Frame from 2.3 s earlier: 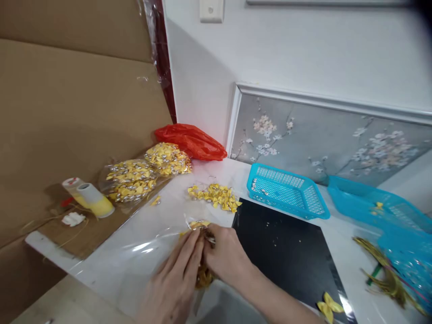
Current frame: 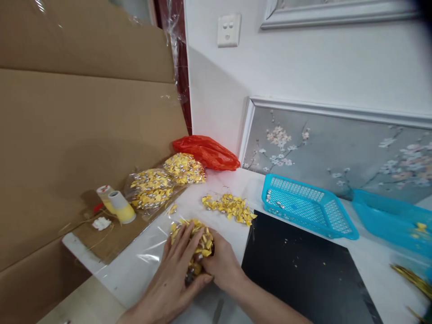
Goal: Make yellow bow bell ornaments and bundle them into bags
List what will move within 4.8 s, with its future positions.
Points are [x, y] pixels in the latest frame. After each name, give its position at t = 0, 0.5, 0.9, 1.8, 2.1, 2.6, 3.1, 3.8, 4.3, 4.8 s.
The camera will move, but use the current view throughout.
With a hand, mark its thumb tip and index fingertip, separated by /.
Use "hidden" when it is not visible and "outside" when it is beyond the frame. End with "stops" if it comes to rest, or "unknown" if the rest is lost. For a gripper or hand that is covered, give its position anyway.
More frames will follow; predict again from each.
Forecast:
bundle of yellow bow bell ornaments: [192, 245] [188, 244] [191, 236] [216, 205] [286, 273] [323, 304] [307, 304] [308, 311] [299, 313] [303, 314]
clear plastic bag: [177, 245] [184, 243] [189, 237] [217, 201] [297, 269] [321, 292] [303, 290] [305, 301] [296, 305] [300, 306]
left hand: [199, 265]/[201, 229] [173, 293]/[194, 277] [171, 275]/[189, 271] [183, 182]/[185, 188] outside [323, 255]/[316, 257] [290, 248]/[288, 254] [295, 245]/[291, 238] [293, 251]/[292, 238] [289, 241]/[292, 240]
right hand: [205, 256]/[200, 231] [213, 228]/[214, 224] [208, 215]/[211, 210] [260, 183]/[254, 187] [293, 216]/[282, 219] [321, 224]/[303, 209] [348, 265]/[343, 275] [305, 243]/[289, 237] [294, 248]/[281, 245] [296, 237]/[287, 242]

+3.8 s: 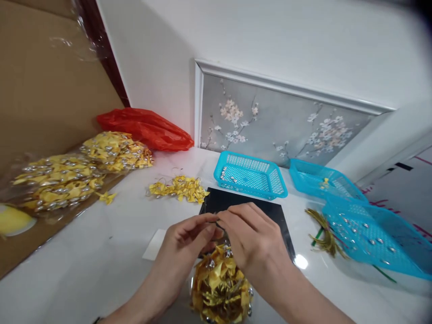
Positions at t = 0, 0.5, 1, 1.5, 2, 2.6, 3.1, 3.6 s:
bundle of yellow bow bell ornaments: [220, 286] [215, 289] [218, 289] [233, 262] [249, 260] [271, 271] [229, 241] [246, 245]
clear plastic bag: [220, 277] [215, 282] [218, 281] [236, 254] [253, 248] [272, 256] [233, 232] [249, 235]
thin adhesive backing strip: hidden hidden hidden [319, 235] hidden hidden outside hidden
left hand: [221, 225]/[222, 218] [219, 231]/[223, 218] [216, 223]/[222, 220] [209, 211]/[211, 208] [230, 208]/[227, 202] [234, 215]/[231, 211] [206, 205]/[202, 200] [217, 207]/[224, 204]
right hand: [227, 222]/[215, 219] [221, 227]/[212, 227] [224, 217]/[216, 223] [380, 237]/[378, 247] [397, 297]/[385, 268] [319, 188]/[309, 197] outside/[425, 244] [346, 282]/[332, 273]

